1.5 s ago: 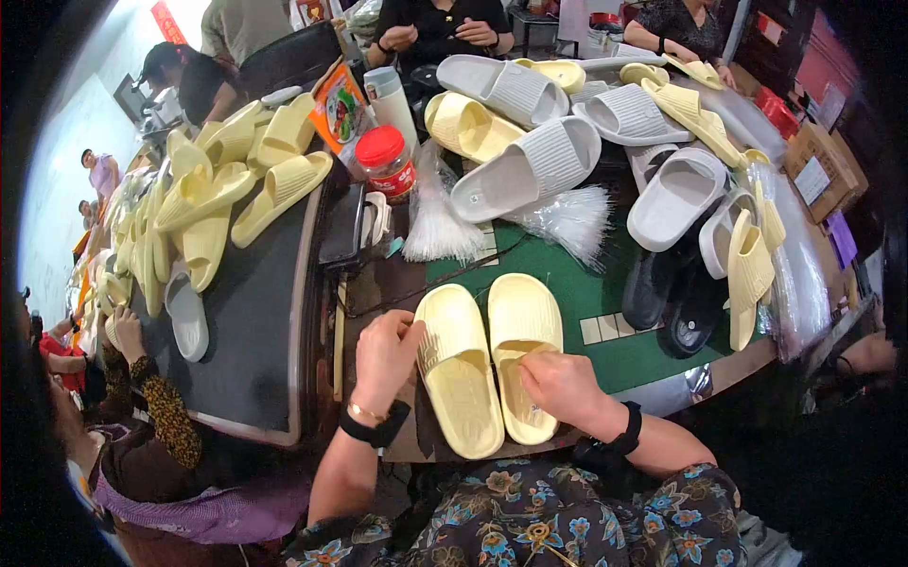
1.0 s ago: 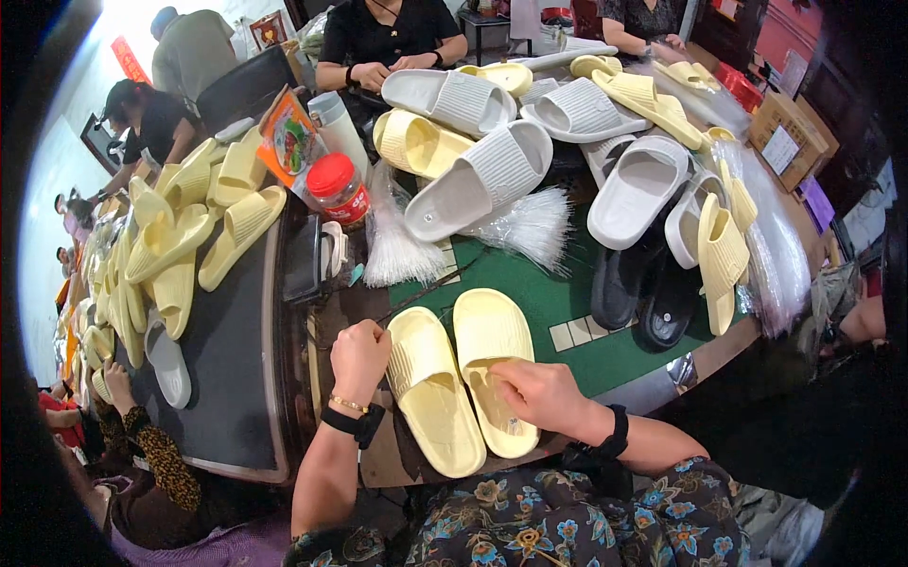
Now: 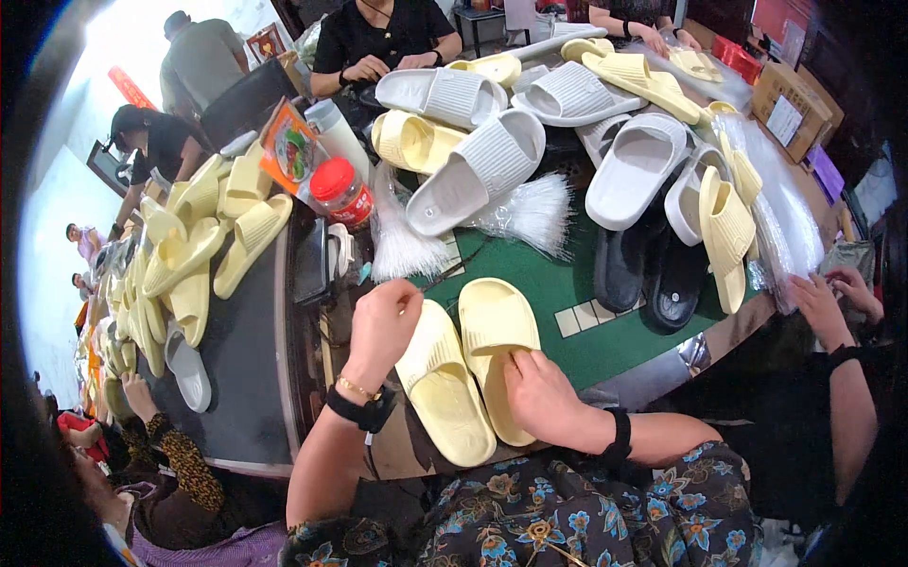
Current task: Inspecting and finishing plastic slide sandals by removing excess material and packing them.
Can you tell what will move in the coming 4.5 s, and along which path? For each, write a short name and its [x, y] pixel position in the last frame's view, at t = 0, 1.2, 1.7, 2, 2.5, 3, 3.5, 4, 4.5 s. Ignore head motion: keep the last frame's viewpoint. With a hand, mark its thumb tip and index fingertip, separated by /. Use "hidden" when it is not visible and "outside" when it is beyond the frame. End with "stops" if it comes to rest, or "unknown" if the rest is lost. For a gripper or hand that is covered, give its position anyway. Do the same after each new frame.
thin plastic loop tie: [461, 340] [489, 296] [465, 293] [466, 289] [463, 296] [468, 298] [479, 291] [480, 292] [474, 300]
left hand: [416, 296]/[411, 295] [465, 282]/[464, 281] [466, 301]/[466, 302] [462, 303]/[459, 302] [457, 303]/[453, 299] [462, 303]/[456, 300] [474, 297]/[470, 294] [473, 304]/[470, 303] [472, 310]/[469, 307]
right hand: [513, 389]/[510, 370] [527, 335]/[521, 325] [472, 292]/[462, 290] [476, 285]/[469, 287] [472, 295]/[466, 292] [475, 298]/[475, 296] [483, 300]/[486, 298] [489, 296]/[491, 297] [482, 303]/[484, 302]

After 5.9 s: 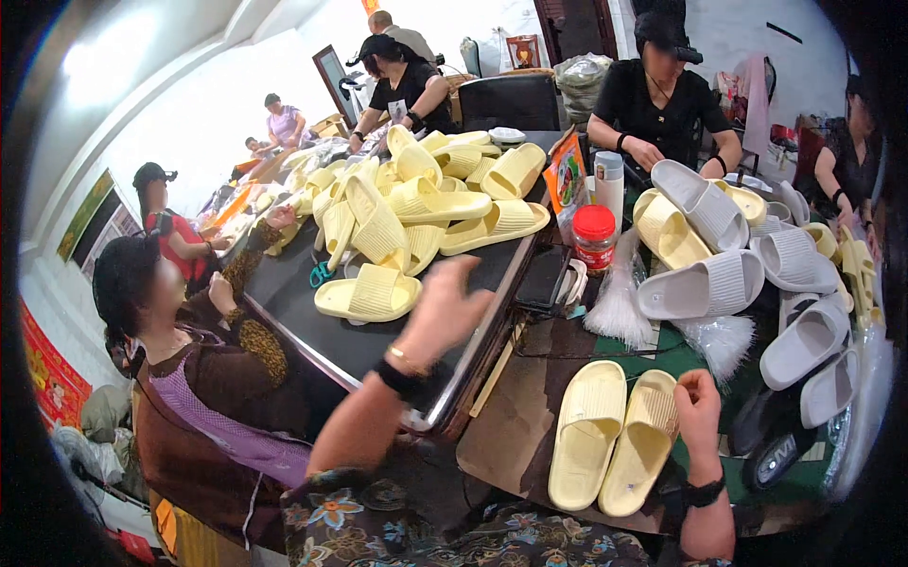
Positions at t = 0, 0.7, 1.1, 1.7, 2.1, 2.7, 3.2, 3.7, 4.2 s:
yellow slide sandal, left foot: [587, 432] [587, 431] [681, 404] [778, 346] stops
yellow slide sandal, right foot: [640, 442] [647, 417] [748, 381] [823, 365] [823, 365] [823, 365] [823, 365] [823, 365] hidden
yellow slide sandal, left foot: [376, 223] [364, 212] [473, 252] [584, 376] [581, 379] [584, 407] [581, 416] [579, 423] [579, 423]
yellow slide sandal, right foot: [369, 295] [369, 295] [479, 328] [638, 426] [638, 426] [626, 438] [624, 448] stops
left hand: [489, 296]/[471, 258] [374, 247]/[370, 231] [441, 284]/[461, 273] [589, 394]/[582, 374] [581, 409]/[573, 397] [599, 445]/[584, 433] [601, 452]/[591, 433] [576, 457]/[578, 433] [579, 460]/[581, 443]
right hand: [679, 386]/[680, 384] [588, 430]/[609, 436] [695, 400]/[701, 412] [716, 428]/[723, 420] [654, 440]/[687, 406] [646, 442]/[673, 405] [647, 440]/[663, 418] [728, 368]/[732, 362] [720, 383]/[724, 389]

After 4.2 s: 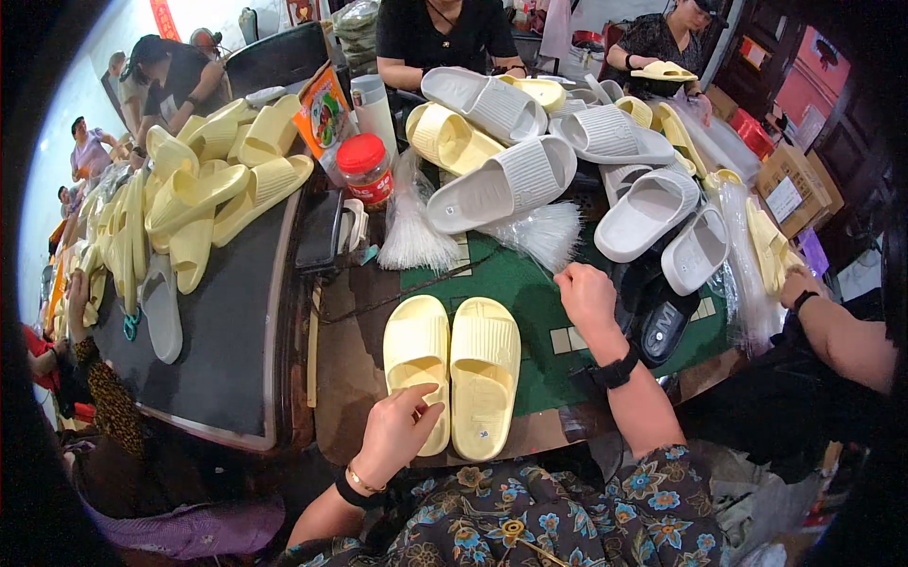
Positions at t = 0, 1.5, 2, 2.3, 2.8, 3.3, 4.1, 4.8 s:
thin plastic loop tie: [550, 271] [533, 425] [461, 420] [454, 397] [468, 469] [446, 378] [455, 323] [453, 288]
left hand: [439, 409]/[432, 390] [533, 466]/[534, 460] [424, 397]/[428, 402] [367, 376]/[371, 381] [409, 418]/[408, 423] [417, 382]/[403, 373] [389, 305]/[375, 292] [428, 303]/[427, 297]
right hand: [561, 276]/[568, 280] [539, 394]/[524, 379] [505, 448]/[495, 437] [528, 401]/[525, 395] [497, 465]/[513, 464] [475, 396]/[488, 400] [524, 301]/[529, 295] [468, 288]/[468, 283]

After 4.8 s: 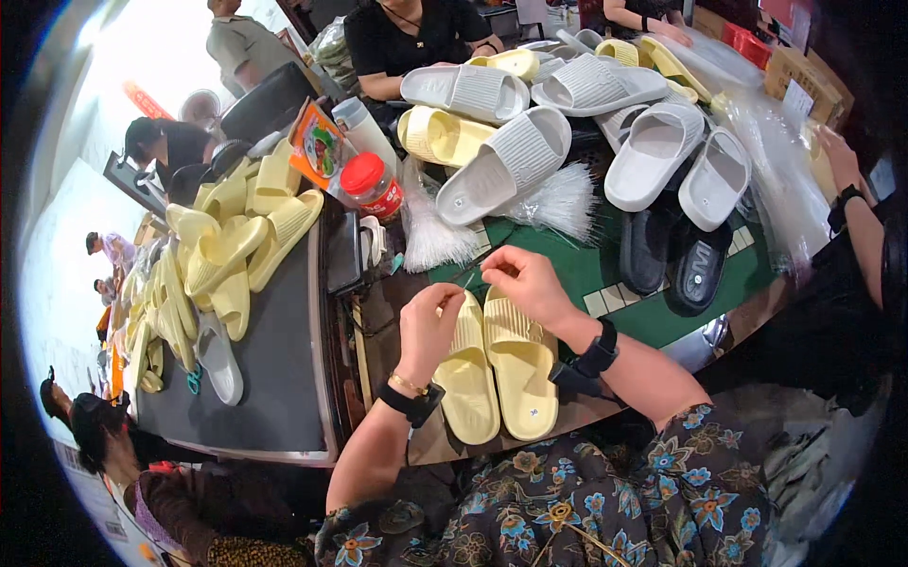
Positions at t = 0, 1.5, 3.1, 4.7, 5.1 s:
left hand: [456, 296]/[455, 290] [460, 305]/[458, 300] [348, 314]/[325, 289] [224, 262]/[226, 275] [218, 270]/[224, 276]
right hand: [490, 274]/[490, 268] [483, 288]/[487, 281] [647, 301]/[649, 283] unknown

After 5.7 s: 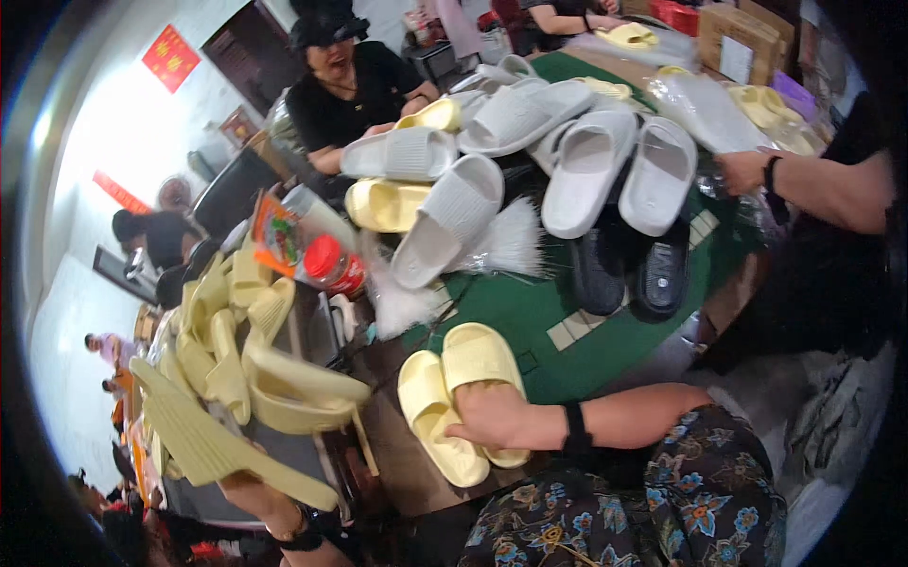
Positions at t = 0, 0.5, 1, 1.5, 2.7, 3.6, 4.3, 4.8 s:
yellow slide sandal, left foot: [437, 418] [438, 364] [551, 150] stops
yellow slide sandal, right foot: [484, 383] [507, 331] [615, 140] stops
yellow slide sandal, left foot: [220, 442] [283, 469] [329, 427] [353, 435] [442, 414] [429, 386] stops
yellow slide sandal, right foot: [301, 387] [430, 444] [423, 432] [438, 415] [488, 399] [486, 368] stops
gray slide sandal: [448, 220] [448, 220] [448, 220] [448, 220] [448, 220] [450, 228] [520, 31] [609, 59]
gray slide sandal: [400, 155] [400, 155] [400, 155] [400, 155] [400, 155] [400, 155] [510, 76] hidden
left hand: [210, 457]/[211, 425] [271, 459]/[277, 429] [317, 440]/[320, 410] [344, 439]/[342, 409] [437, 419]/[416, 400] [419, 441]/[410, 423] stops
right hand: [451, 427]/[470, 407] [471, 360]/[493, 360] [524, 271]/[532, 256] [468, 403]/[464, 337] [523, 367]/[522, 327] [471, 209]/[488, 191] [532, 27]/[553, 12] [496, 177]/[494, 168]

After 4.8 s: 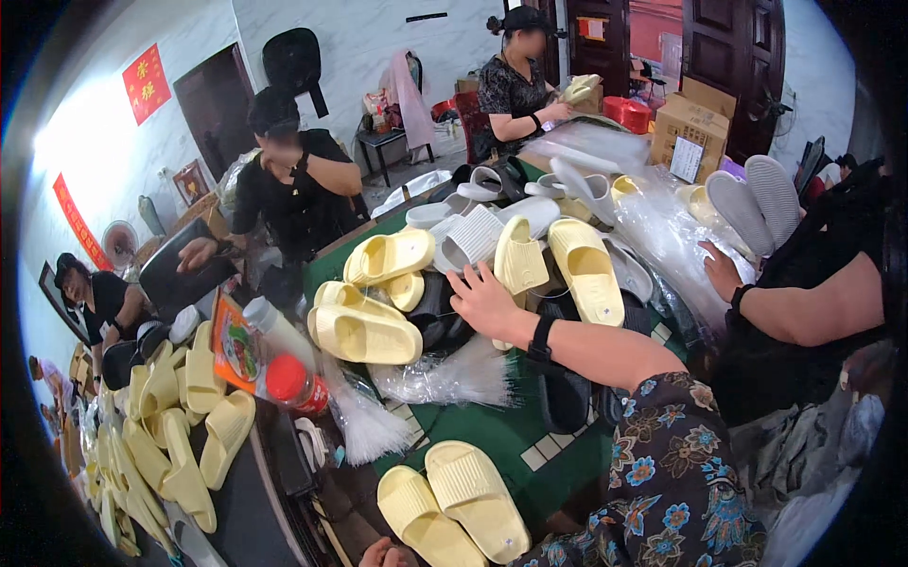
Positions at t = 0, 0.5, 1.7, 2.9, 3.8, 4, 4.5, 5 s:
yellow slide sandal, left foot: [518, 265] [560, 189] [545, 222] stops
gray slide sandal: [480, 237] [511, 170] [474, 199] hidden hidden hidden hidden hidden
black slide sandal: [443, 309] [491, 214] [499, 220] stops
clear bag of plastic ties: [451, 378] [451, 378] [451, 378] [451, 378] [447, 377] [447, 368] [452, 355] [436, 376]
thin plastic loop tie: hidden hidden [492, 386] [481, 459] [440, 457] [438, 474] [428, 498] [418, 521]
left hand: [392, 549]/[386, 537] [387, 551]/[382, 542] [411, 517]/[399, 503] [483, 475]/[479, 455] [435, 470]/[433, 463] [436, 484]/[435, 478] outside [415, 532]/[413, 529]
right hand: [463, 306]/[461, 296] [522, 211]/[519, 205] [496, 387]/[500, 383] [490, 461]/[493, 465] [471, 413]/[452, 398] [473, 396]/[452, 385] [482, 380]/[458, 371] [472, 430]/[448, 414]

